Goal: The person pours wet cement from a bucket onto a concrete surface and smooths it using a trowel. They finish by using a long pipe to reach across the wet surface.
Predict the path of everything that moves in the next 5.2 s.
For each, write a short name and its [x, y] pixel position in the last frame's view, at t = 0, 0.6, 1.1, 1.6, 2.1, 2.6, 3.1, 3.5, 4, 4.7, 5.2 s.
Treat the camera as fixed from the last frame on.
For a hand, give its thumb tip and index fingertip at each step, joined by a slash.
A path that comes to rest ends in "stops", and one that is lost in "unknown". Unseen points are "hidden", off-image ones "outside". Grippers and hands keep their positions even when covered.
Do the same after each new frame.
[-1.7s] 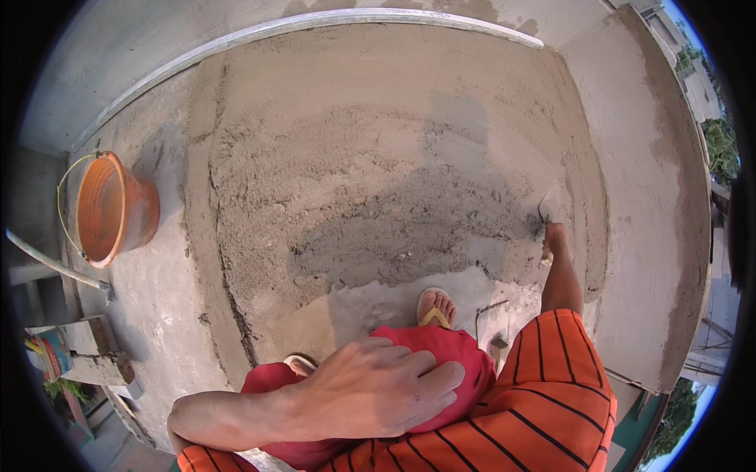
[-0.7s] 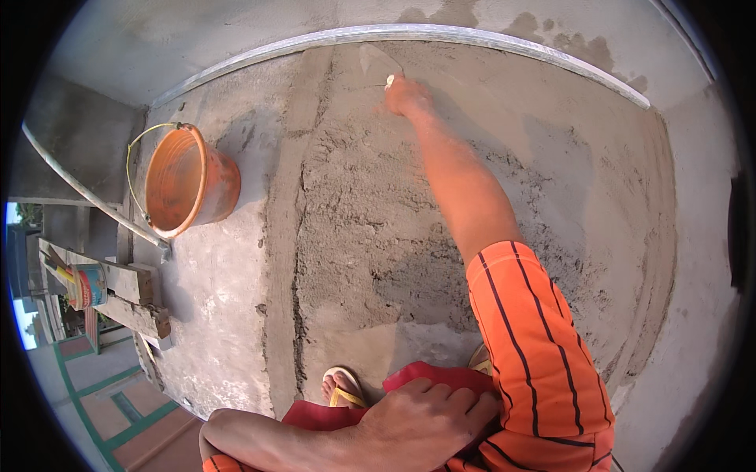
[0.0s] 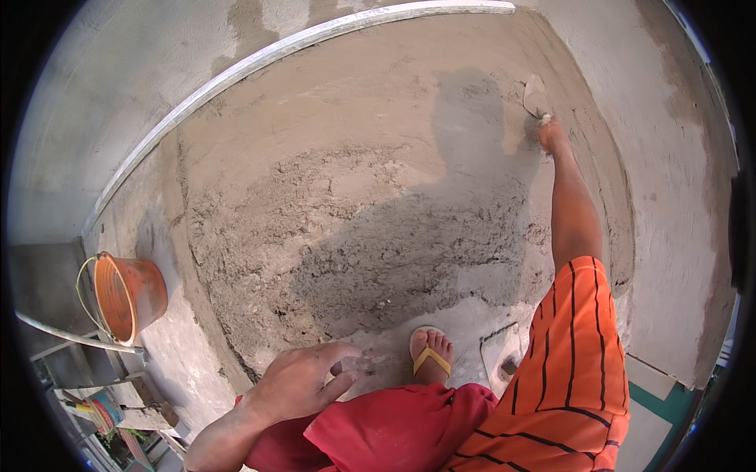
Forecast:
metal trowel with pale handle: [537, 104] [341, 143] [578, 146] [590, 285] [366, 242] [587, 262] [585, 127] [604, 159] [619, 181] [627, 318] [610, 203]
left hand: [357, 377]/[358, 352] [369, 344]/[371, 321] [355, 342]/[358, 321] [351, 363]/[353, 340] [338, 346]/[344, 324] [315, 306]/[320, 290] [288, 329]/[301, 322] [284, 327]/[296, 321] [274, 302]/[281, 300] [276, 287]/[284, 284] [300, 262]/[300, 261]
right hand: [561, 129]/[568, 128] [372, 162]/[378, 147] [578, 168]/[587, 165] [585, 297]/[585, 298] [393, 282]/[401, 257] [576, 294]/[590, 286] [580, 148]/[593, 144] [603, 184]/[613, 172] [615, 203]/[623, 199] [617, 319]/[618, 323] [597, 218]/[605, 217]

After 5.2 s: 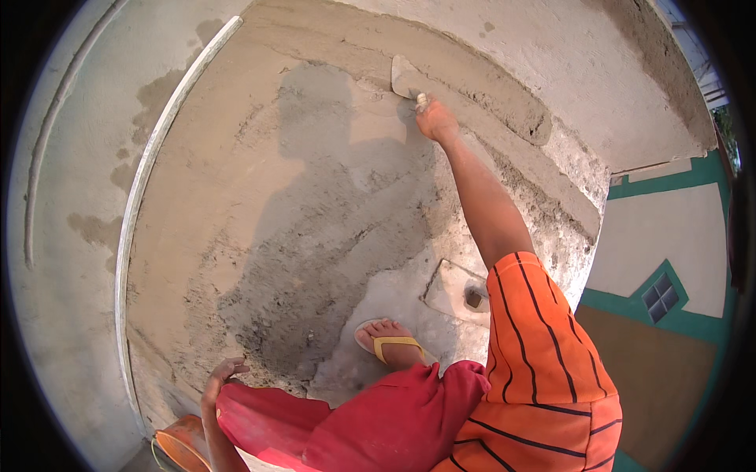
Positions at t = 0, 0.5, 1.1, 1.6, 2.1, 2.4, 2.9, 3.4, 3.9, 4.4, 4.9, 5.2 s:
metal trowel with pale handle: [410, 85] [477, 150] [319, 307] [444, 200] [326, 364] [333, 349] [278, 277] [312, 391] [199, 356] [291, 395] [219, 364] [202, 272]
left hand: [232, 370]/[239, 366] [229, 367]/[238, 361] [230, 359]/[240, 353] [231, 368]/[241, 362] [238, 416]/[248, 403] outside/[269, 453] outside outside outside outside stops
right hand: [410, 110]/[421, 98] [487, 186]/[495, 171] [368, 335]/[350, 312] [450, 249]/[457, 223] [360, 377]/[335, 368] [362, 348]/[332, 350] [310, 301]/[297, 278] [329, 401]/[308, 394] [219, 348]/[200, 340] [296, 399]/[279, 388] [241, 359]/[224, 353] [229, 258]/[217, 239]

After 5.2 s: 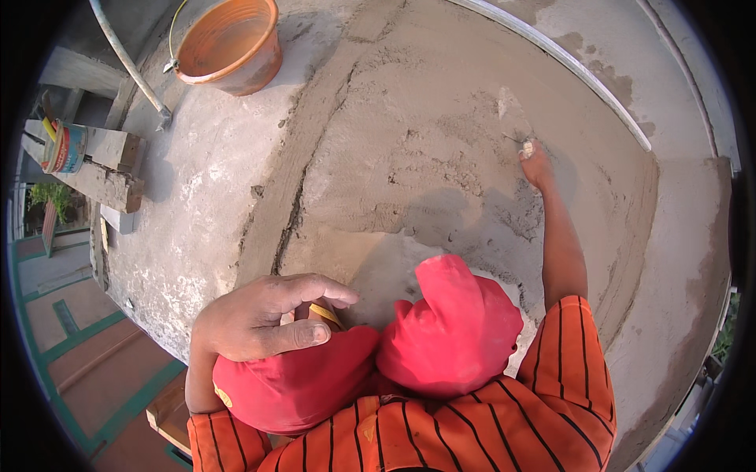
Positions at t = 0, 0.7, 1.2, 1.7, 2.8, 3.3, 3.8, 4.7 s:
metal trowel with pale handle: [516, 124] [411, 158] [561, 245] [392, 267] [399, 269] stops
left hand: [329, 334]/[350, 298] [330, 309]/[352, 286] [345, 301]/[365, 280] [291, 274]/[299, 237] outside [126, 437]/[128, 419] outside unknown
right hand: [522, 153]/[533, 140] [425, 200]/[434, 178] [550, 267]/[558, 264] [437, 296]/[431, 277] [701, 351]/[695, 338] unknown

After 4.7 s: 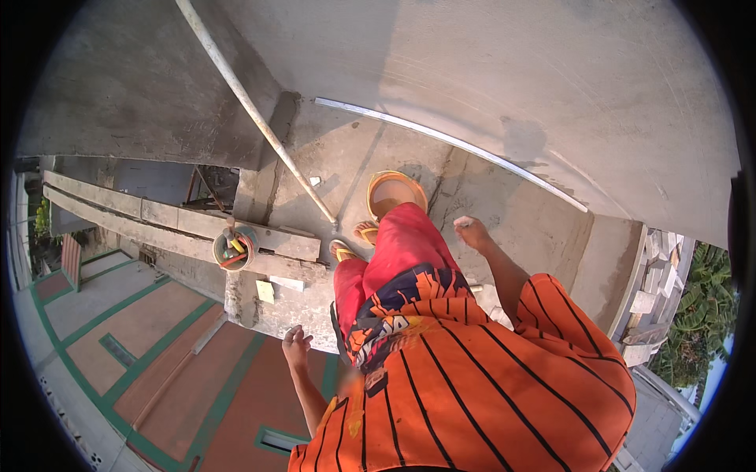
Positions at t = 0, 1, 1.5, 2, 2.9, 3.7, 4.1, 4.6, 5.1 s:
long white pipe with hook: [254, 114] [254, 114] [225, 77] [289, 85] [365, 136] [248, 192] [195, 263] [236, 295] [206, 364]
left hand: [299, 330]/[300, 325] [246, 65]/[236, 59] [232, 66]/[222, 65] [288, 119]/[280, 112] [342, 271]/[334, 266] [306, 359]/[300, 358] [381, 349]/[384, 346] [381, 341]/[383, 334] [341, 381]/[341, 378]
right hand: [455, 228]/[452, 224] [431, 331]/[433, 327] [441, 335]/[442, 332] [454, 267]/[453, 261] [342, 453]/[297, 404] outside outside/[192, 469] outside outside

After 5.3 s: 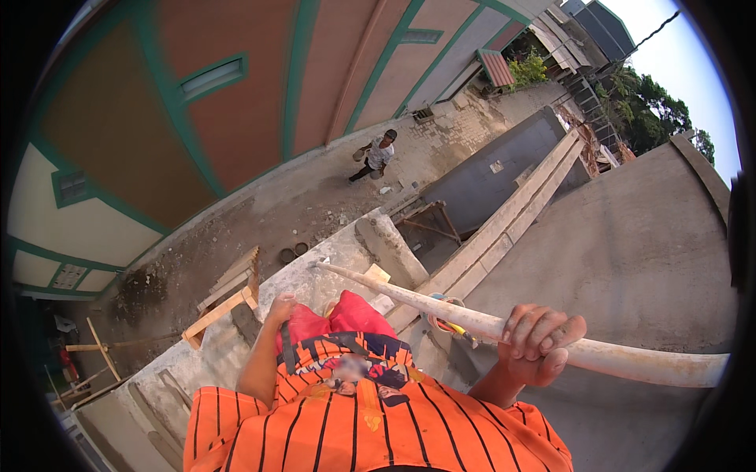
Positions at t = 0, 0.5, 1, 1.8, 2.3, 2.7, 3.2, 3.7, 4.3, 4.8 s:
long white pipe with hook: [502, 330] [453, 178] [420, 125] [365, 226] [348, 236] [351, 253] [347, 254] [344, 254] [378, 230] [357, 230]
left hand: [294, 301]/[293, 297] [259, 311]/[257, 308] [340, 180]/[324, 164] [429, 198]/[428, 189] [392, 211]/[390, 204] [399, 227]/[398, 221] [403, 232]/[395, 220] [400, 224]/[393, 212] [357, 267]/[348, 259] [367, 312]/[357, 315]
right hand: [562, 356]/[548, 346] [498, 172]/[497, 174] [399, 129]/[403, 132] [364, 204]/[367, 208] [389, 196]/[388, 204] [393, 205]/[392, 209] [396, 205]/[395, 218] [379, 217]/[380, 231] [391, 225]/[394, 228] [389, 224]/[393, 224]

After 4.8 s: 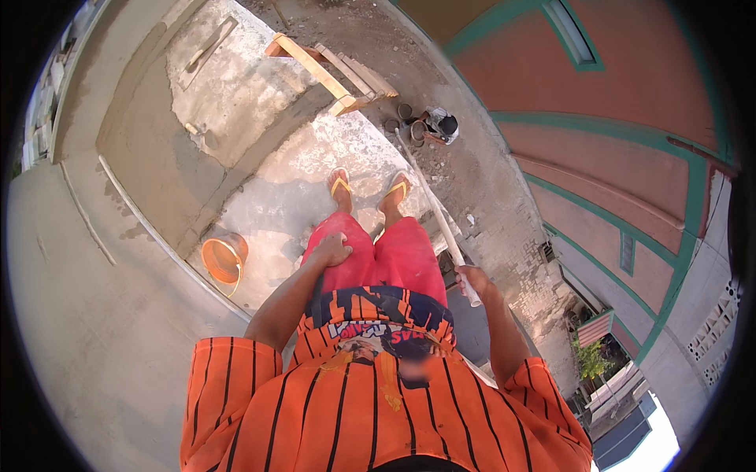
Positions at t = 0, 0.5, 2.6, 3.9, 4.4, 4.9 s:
long white pipe with hook: [446, 231] [443, 194] [479, 229] hidden [545, 257] [176, 364]
bucket filled with wet cement: hidden hidden [402, 147] hidden [299, 274] [160, 333]
left hand: [349, 250]/[344, 236] [355, 257]/[330, 233] [491, 255]/[491, 247] [572, 279]/[580, 225] [481, 247]/[452, 244] [219, 129]/[225, 146]
right hand: [456, 269]/[455, 273] [442, 222]/[442, 227] [527, 266]/[503, 266] unknown

